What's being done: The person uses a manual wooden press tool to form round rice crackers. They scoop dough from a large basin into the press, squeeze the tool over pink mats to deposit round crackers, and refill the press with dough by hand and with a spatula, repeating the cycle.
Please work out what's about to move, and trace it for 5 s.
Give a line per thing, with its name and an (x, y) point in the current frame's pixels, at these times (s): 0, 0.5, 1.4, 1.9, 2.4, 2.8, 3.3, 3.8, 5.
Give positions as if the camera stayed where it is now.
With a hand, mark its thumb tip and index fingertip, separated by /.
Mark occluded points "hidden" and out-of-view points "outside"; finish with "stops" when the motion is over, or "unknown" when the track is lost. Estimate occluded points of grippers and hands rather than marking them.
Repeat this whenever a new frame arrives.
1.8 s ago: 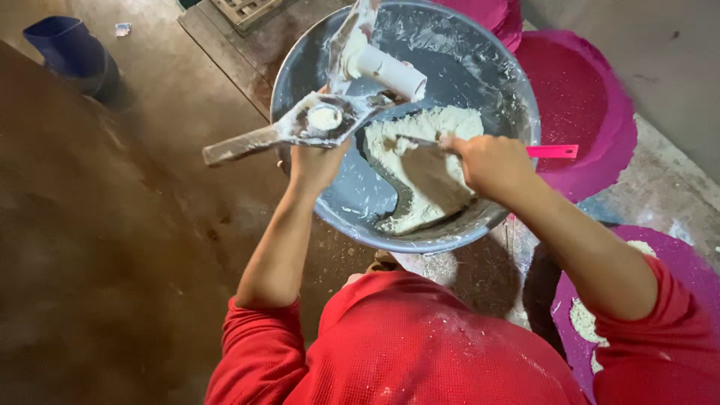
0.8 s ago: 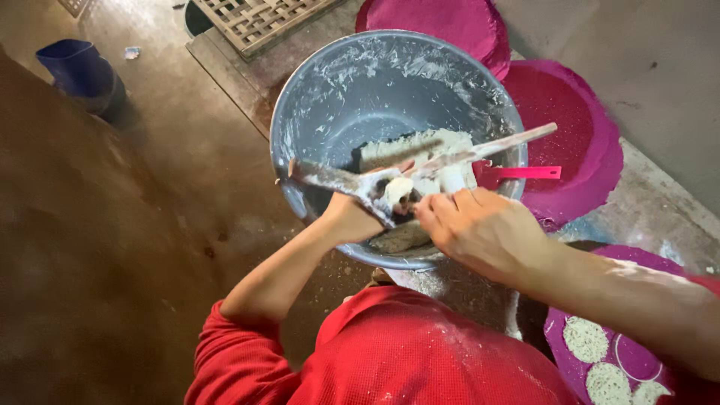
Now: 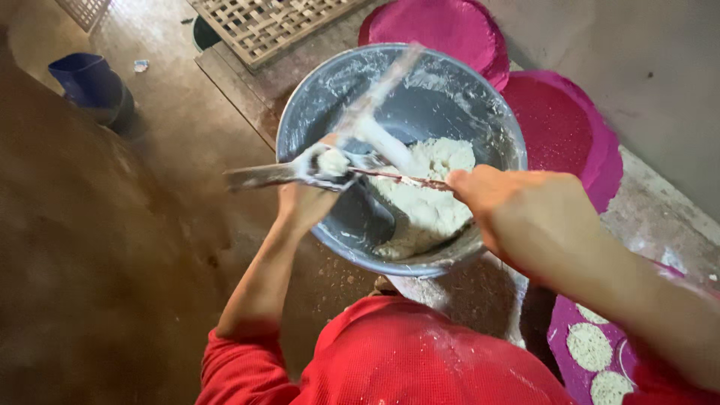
wooden dough press: (332, 160) (333, 155) (506, 309) outside outside outside outside outside outside
flat wooden spatula: (407, 180) (393, 160) (417, 161) stops
thin white ring mold: (630, 360) (630, 360) (630, 360) (630, 360) (663, 373) (706, 360) stops
left hand: (361, 174)/(347, 161) (347, 160)/(330, 115) (486, 332)/(499, 304) outside (668, 376)/(686, 378) outside (708, 245)/(715, 264) outside outside
right hand: (455, 204)/(448, 188) (416, 196)/(402, 166) outside/(657, 344) outside outside outside outside outside outside/(719, 400)

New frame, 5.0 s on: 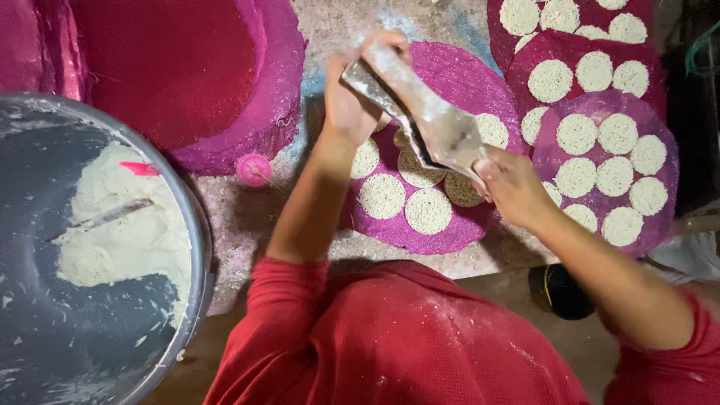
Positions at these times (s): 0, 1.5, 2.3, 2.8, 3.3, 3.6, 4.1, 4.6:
wooden dough press: (439, 133) (631, 226) (549, 245) (472, 233) outside outside outside outside
thin white ring mold: (421, 164) (421, 164) (375, 198) (381, 214) (364, 186) stops
round magenta mesh mat: (425, 146) (402, 168) (387, 159) stops
left hand: (355, 49)/(382, 46) (320, 147)/(320, 125) (373, 231)/(351, 181) (387, 277)/(369, 223) outside outside outside outside
right hand: (482, 164)/(467, 168) (630, 280)/(582, 244) (562, 306)/(519, 255) (460, 307)/(462, 285) outside outside outside outside

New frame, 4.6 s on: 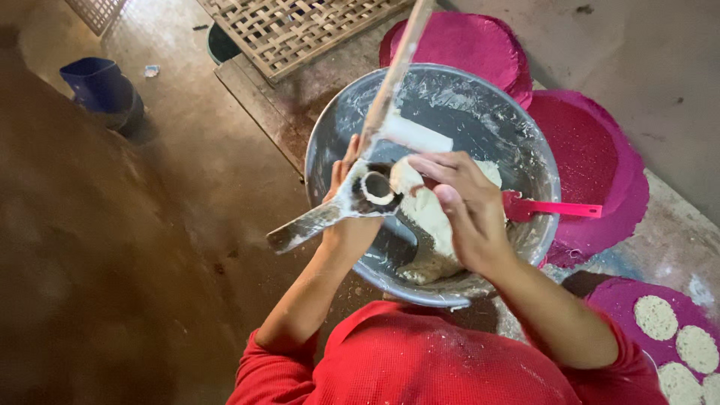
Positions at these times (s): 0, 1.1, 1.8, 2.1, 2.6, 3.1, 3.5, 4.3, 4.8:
wooden dough press: (371, 186) (337, 196) (333, 203) (334, 202) (329, 211) (330, 205) (339, 192) (343, 187) (347, 176)
flat wooden spatula: (455, 202) (455, 202) (443, 180) (461, 244) (471, 247) (471, 247) (471, 247) (454, 240) (470, 261)
left hand: (392, 186)/(373, 150) (363, 190)/(342, 151) (356, 211)/(342, 178) (355, 207)/(343, 176) (351, 220)/(341, 193) (356, 211)/(347, 190) (366, 193)/(355, 175) (373, 188)/(350, 154) (372, 178)/(348, 141)
right hand: (426, 193)/(405, 177) (431, 272)/(393, 247) (479, 203)/(475, 188) (494, 245)/(497, 247) (437, 176)/(457, 147) (434, 155)/(449, 121) (429, 205)/(425, 193) (488, 256)/(485, 249) (493, 262)/(483, 256)

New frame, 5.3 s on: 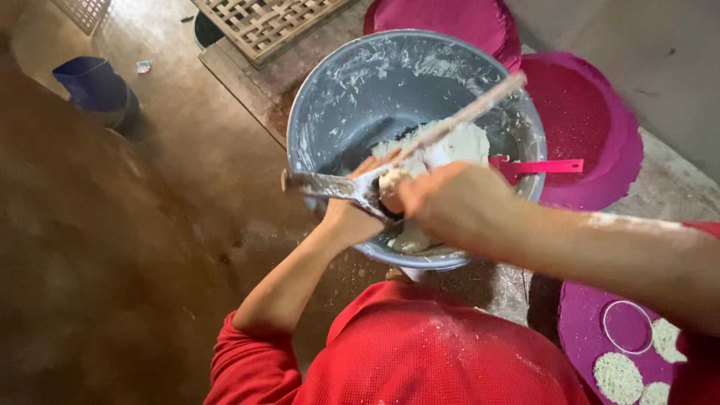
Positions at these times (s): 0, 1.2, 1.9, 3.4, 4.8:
wooden dough press: (382, 186) (344, 149) (340, 132) outside (679, 362)
flat wooden spatula: (399, 191) (415, 157) (384, 164) (428, 180) (428, 180)
left hand: (409, 207)/(402, 165) (375, 161)/(360, 122) (354, 132)/(319, 93) outside (632, 227)/(650, 250)
right hand: (431, 203)/(426, 197) (467, 175)/(461, 159) (416, 190)/(404, 164) outside outside

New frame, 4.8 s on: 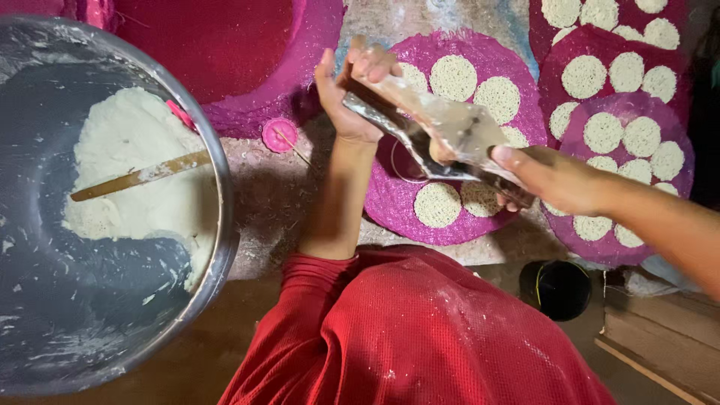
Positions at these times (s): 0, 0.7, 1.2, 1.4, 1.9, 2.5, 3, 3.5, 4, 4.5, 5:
wooden dough press: (444, 137) (443, 121) (446, 128) (441, 126) (440, 125) (567, 147) (567, 142) (422, 121) (382, 105) (370, 88) (435, 44)
thin white ring mold: (413, 159) (413, 159) (413, 159) (413, 159) (413, 159) (420, 155) (377, 124) (369, 117) stops
left hand: (325, 52)/(350, 64) (338, 35)/(358, 52) (349, 53)/(362, 63) (341, 40)/(355, 50) (346, 54)/(367, 41) (414, 185)/(413, 116) (378, 156)/(359, 77) (288, 38)/(349, 33) (259, 59)/(294, 75) (247, 34)/(282, 55) (382, 71)/(371, 37)
right hand: (501, 155)/(510, 185) (482, 143)/(486, 167) (482, 141)/(497, 178) (475, 143)/(480, 172) (478, 169)/(465, 172) (601, 198)/(537, 177) (592, 192)/(540, 167) (470, 130)/(458, 166) (422, 106)/(449, 141) (410, 95)/(420, 102) (492, 73)/(503, 61)

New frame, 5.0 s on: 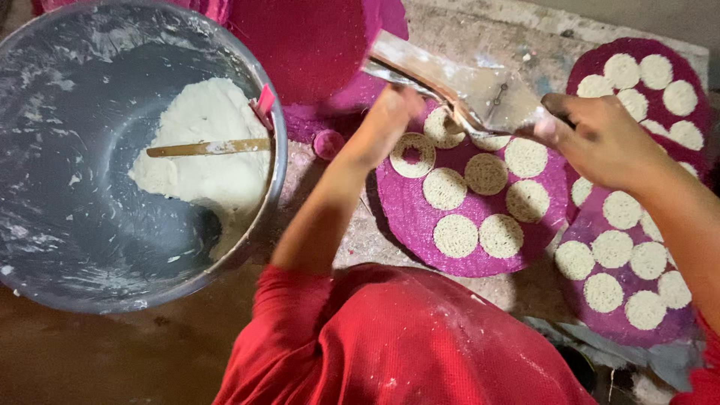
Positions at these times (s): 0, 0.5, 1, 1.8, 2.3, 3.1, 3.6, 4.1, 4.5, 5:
wooden dough press: (478, 101) (369, 338) (148, 262) (40, 217) (82, 203) (55, 194) (91, 206) outside (161, 221) (312, 259)
flat wooden spatula: (209, 147) (209, 147) (209, 147) (180, 98) (183, 131) (158, 182) (173, 176) (170, 120) (181, 142) (181, 142)
left hand: (429, 111)/(425, 85) (345, 308)/(350, 302) (126, 277)/(140, 260) (84, 231)/(57, 211) (120, 227)/(109, 205) (70, 193)/outside (138, 208)/(67, 166) (18, 216)/outside (216, 250)/(213, 207) (322, 267)/(325, 246)
right hand: (524, 133)/(535, 126) (418, 354)/(401, 290) (296, 166)/(271, 153) (207, 117)/(198, 92) (192, 141)/(154, 122) (148, 201)/(125, 184) (154, 201)/(157, 188) (131, 141)/(115, 115) (153, 164)/(125, 69) (352, 283)/(334, 259)

